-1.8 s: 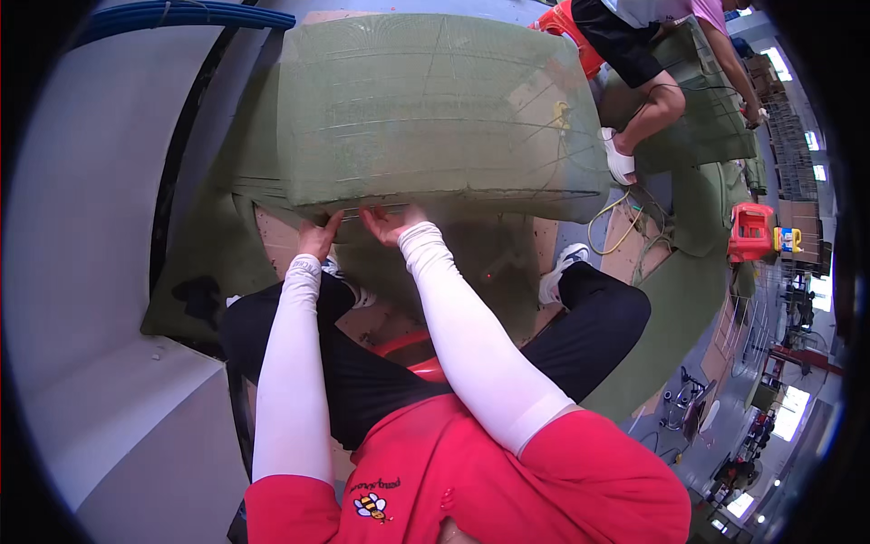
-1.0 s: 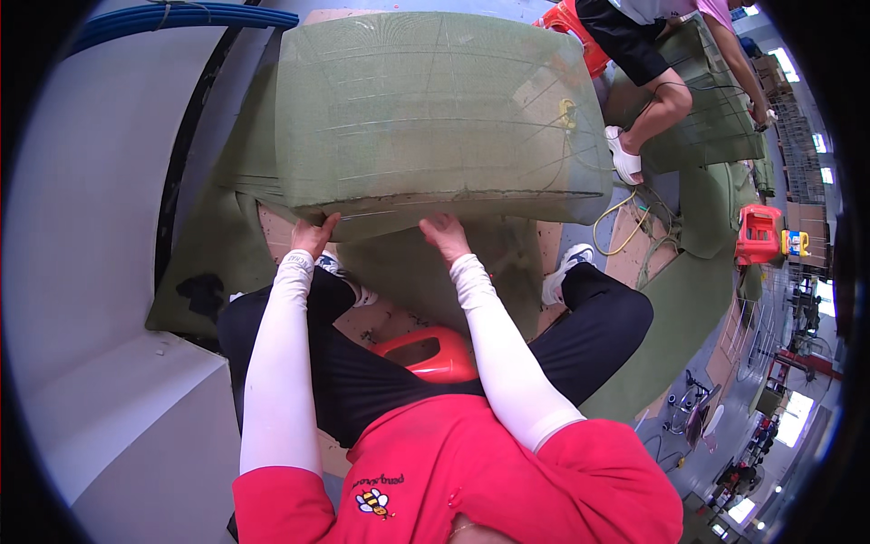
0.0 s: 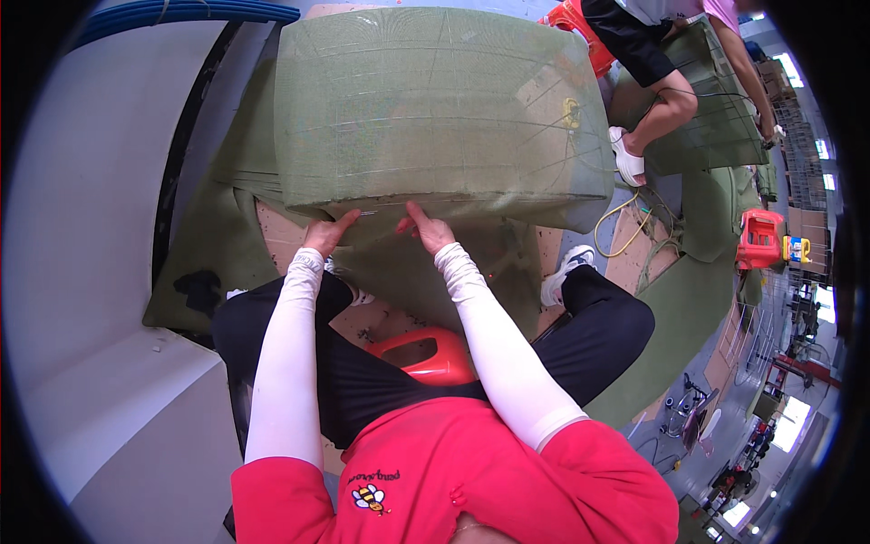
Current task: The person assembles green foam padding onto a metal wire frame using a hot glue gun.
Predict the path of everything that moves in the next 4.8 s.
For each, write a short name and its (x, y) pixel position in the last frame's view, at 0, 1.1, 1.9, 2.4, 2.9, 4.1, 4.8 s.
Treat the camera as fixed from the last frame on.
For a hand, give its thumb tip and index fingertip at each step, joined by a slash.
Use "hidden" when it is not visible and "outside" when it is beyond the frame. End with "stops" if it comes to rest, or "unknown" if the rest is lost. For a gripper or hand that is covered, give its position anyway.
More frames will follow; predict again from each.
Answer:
green foam mesh sheet: (438, 122) (452, 121) (454, 119) (468, 117) (464, 123) (479, 108) (453, 113)
metal wire frame: (438, 144) (449, 146) (449, 144) (457, 141) (456, 145) (470, 130) (455, 137)
left hand: (356, 215)/(344, 218) (349, 209)/(339, 207) (342, 215)/(326, 207) (514, 145)/(497, 89) (569, 205)/(580, 168) (585, 191)/(597, 169) (556, 278)/(571, 256)
right hand: (407, 204)/(399, 228) (611, 209)/(598, 211) (595, 194)/(575, 195) (591, 195)/(572, 195) (590, 197)/(568, 194) (416, 211)/(404, 144) (479, 208)/(472, 146)

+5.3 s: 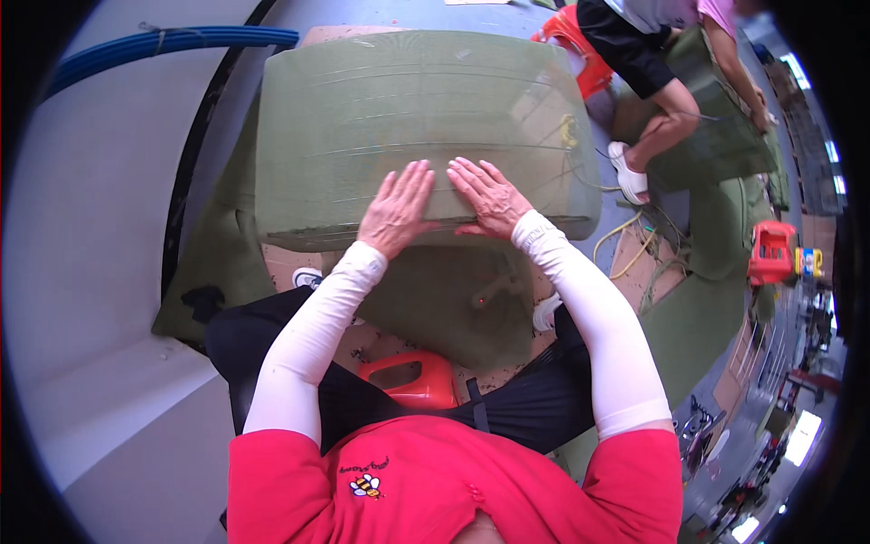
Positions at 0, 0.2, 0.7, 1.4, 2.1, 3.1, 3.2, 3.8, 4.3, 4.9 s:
green foam mesh sheet: (424, 136) (418, 142) (429, 142) (418, 144) (424, 141) (433, 134) (435, 134) (432, 129) (436, 141) (460, 150)
left hand: (431, 226)/(428, 171) (334, 233)/(332, 184) (284, 228)/(293, 191) (287, 217)/(298, 193) (308, 243)/(297, 194) (461, 217)/(475, 174) (458, 219)/(472, 176) (451, 213)/(458, 171) (453, 206)/(471, 176) (439, 226)/(466, 179)
right hand: (459, 231)/(452, 169) (445, 230)/(437, 169) (480, 228)/(478, 170) (524, 222)/(527, 166) (521, 218)/(525, 167) (560, 214)/(567, 173) (558, 217)/(565, 176) (452, 224)/(447, 169) (498, 223)/(505, 172) (473, 290)/(485, 299)

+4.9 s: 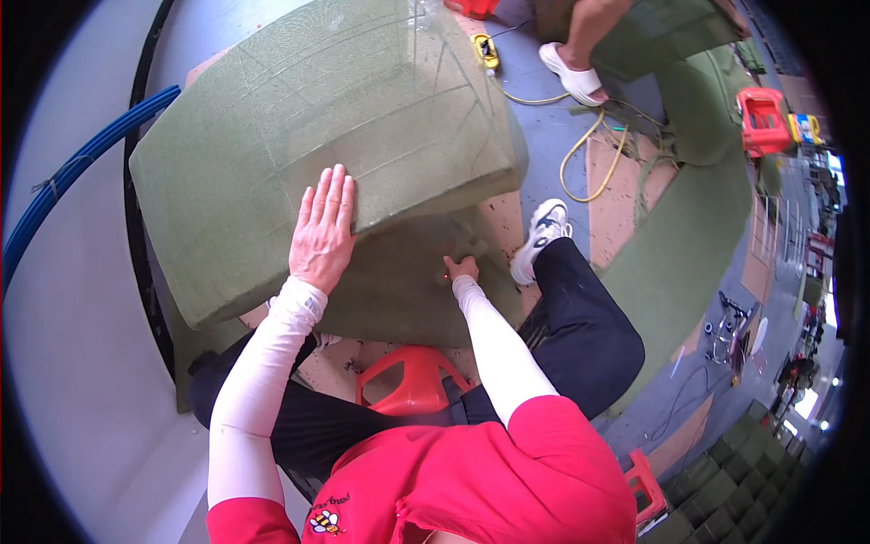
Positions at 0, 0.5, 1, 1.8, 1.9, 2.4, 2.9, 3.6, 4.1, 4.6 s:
green foam mesh sheet: (333, 143) (331, 139) (318, 140) (317, 129) (315, 139) (312, 137) (309, 144) (300, 149) (305, 148) (272, 172)
metal wire frame: (347, 160) (347, 160) (347, 160) (347, 160) (347, 160) (347, 160) (347, 160) (325, 168) (327, 170) (298, 200)
right hand: (443, 258)/(461, 262) (460, 254)/(486, 266) (491, 276)/(498, 274) (364, 331)/(350, 312) (355, 350)/(355, 338) (361, 247)/(369, 194) (466, 185)/(480, 140) (495, 154)/(493, 151) (492, 152)/(491, 149) (473, 18)/(483, 41)

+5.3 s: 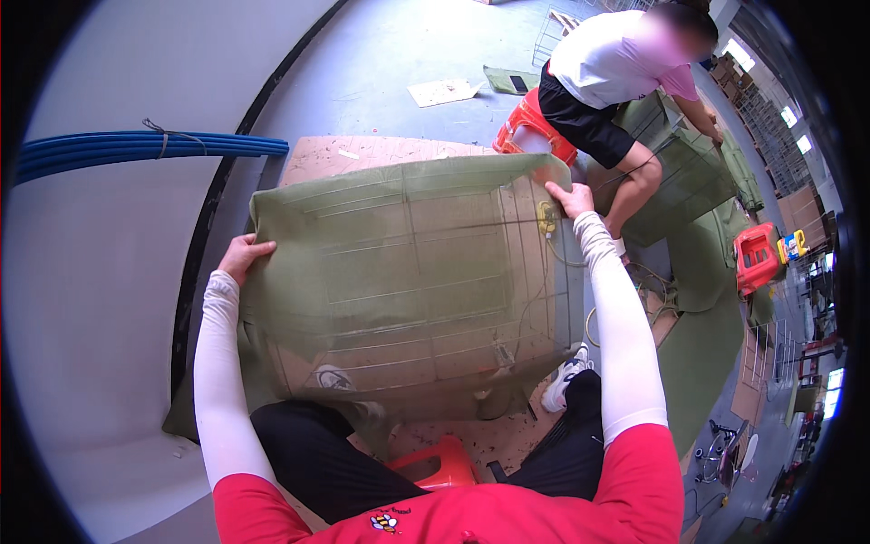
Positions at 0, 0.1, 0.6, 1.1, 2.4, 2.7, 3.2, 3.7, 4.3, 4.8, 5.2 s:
green foam mesh sheet: (401, 272) (401, 268) (415, 249) (411, 260) (344, 83) (287, 110) (313, 44) (407, 183) (387, 152) stops
metal wire frame: (415, 279) (415, 273) (415, 273) (415, 273) (415, 273) (415, 273) (415, 273) (415, 273) (407, 257) (394, 271) (399, 259)
left hand: (273, 244)/(274, 241) (270, 260)/(271, 256) (284, 293)/(282, 291) (305, 368)/(303, 358) (82, 302)/(76, 281) (63, 253)/(63, 224) (139, 90)/(162, 61) (258, 132)/(257, 130) (272, 282)/(282, 289) (266, 323)/(276, 329) (255, 334)/(267, 338)
right hand: (547, 183)/(554, 192) (541, 202)/(548, 211) (554, 271)/(554, 270) (529, 343)/(531, 333) (728, 152)/(716, 123) (735, 82)/(721, 63) (611, 19)/(599, 11) (580, 168)/(587, 173) (534, 247)/(533, 251) (558, 290)/(548, 292) (486, 388)/(496, 399)

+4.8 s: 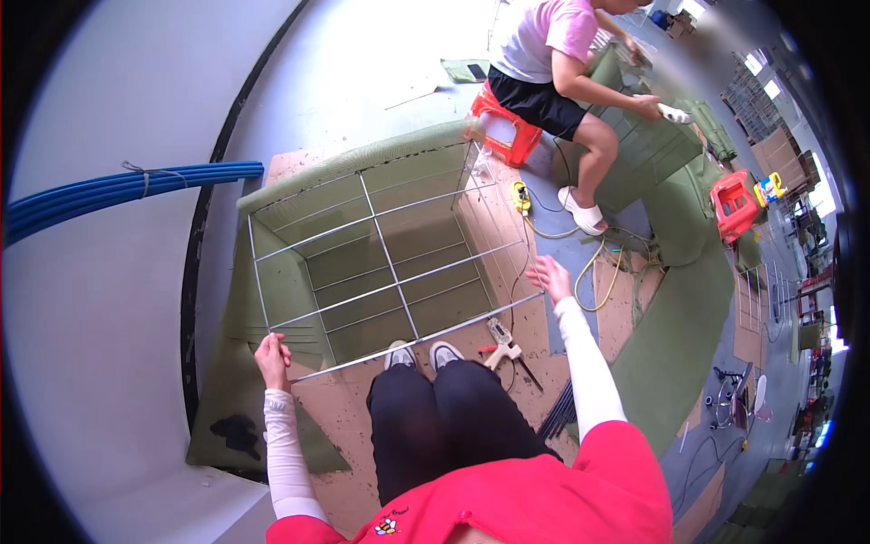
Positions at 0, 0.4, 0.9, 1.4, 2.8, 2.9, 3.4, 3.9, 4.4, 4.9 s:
green foam mesh sheet: (360, 160) (360, 160) (360, 160) (360, 160) (336, 151) (333, 148) (334, 149) (336, 150) stops
white hot glue gun: (504, 347) (508, 357) (521, 354) (629, 239) (291, 187) (290, 189) (292, 190) (294, 193) (296, 192) (300, 190)
left hand: (273, 333)/(283, 337) (264, 344)/(276, 346) (267, 344)/(275, 346) (222, 245)/(233, 251) (258, 194)/(267, 194) stops
right hand: (545, 261)/(536, 265) (492, 367)/(503, 376) (513, 364)/(514, 364) (638, 280)/(634, 254) (299, 201)/(305, 199) (297, 201)/(303, 200) (298, 202)/(303, 203) (298, 208)/(303, 209) (302, 208)/(307, 208) (308, 207)/(313, 207)

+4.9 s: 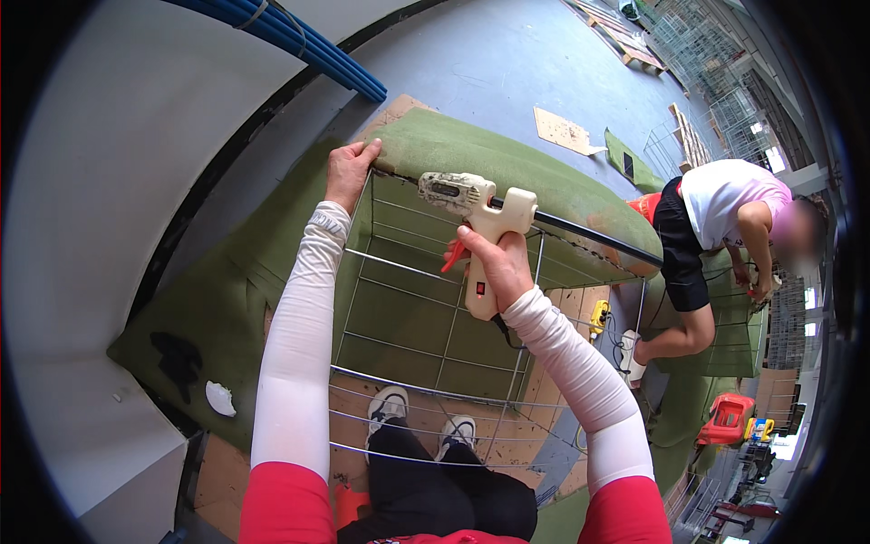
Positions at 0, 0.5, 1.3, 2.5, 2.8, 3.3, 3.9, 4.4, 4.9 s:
green foam mesh sheet: (517, 174) (517, 174) (519, 177) (513, 171) (512, 170) (509, 177) (500, 170) stops
white hot glue gun: (485, 215) (488, 217) (459, 210) (475, 211) (479, 213) stops
left hand: (378, 139)/(383, 153) (377, 140)/(382, 151) (380, 140)/(384, 153) (369, 138)/(375, 150) (368, 139)/(374, 151) (365, 139)/(371, 149) (355, 136)/(361, 146) stops
right hand: (463, 231)/(461, 230) (466, 232)/(464, 231) (436, 222)/(433, 224) (453, 224)/(451, 227) (457, 228)/(457, 230) stops

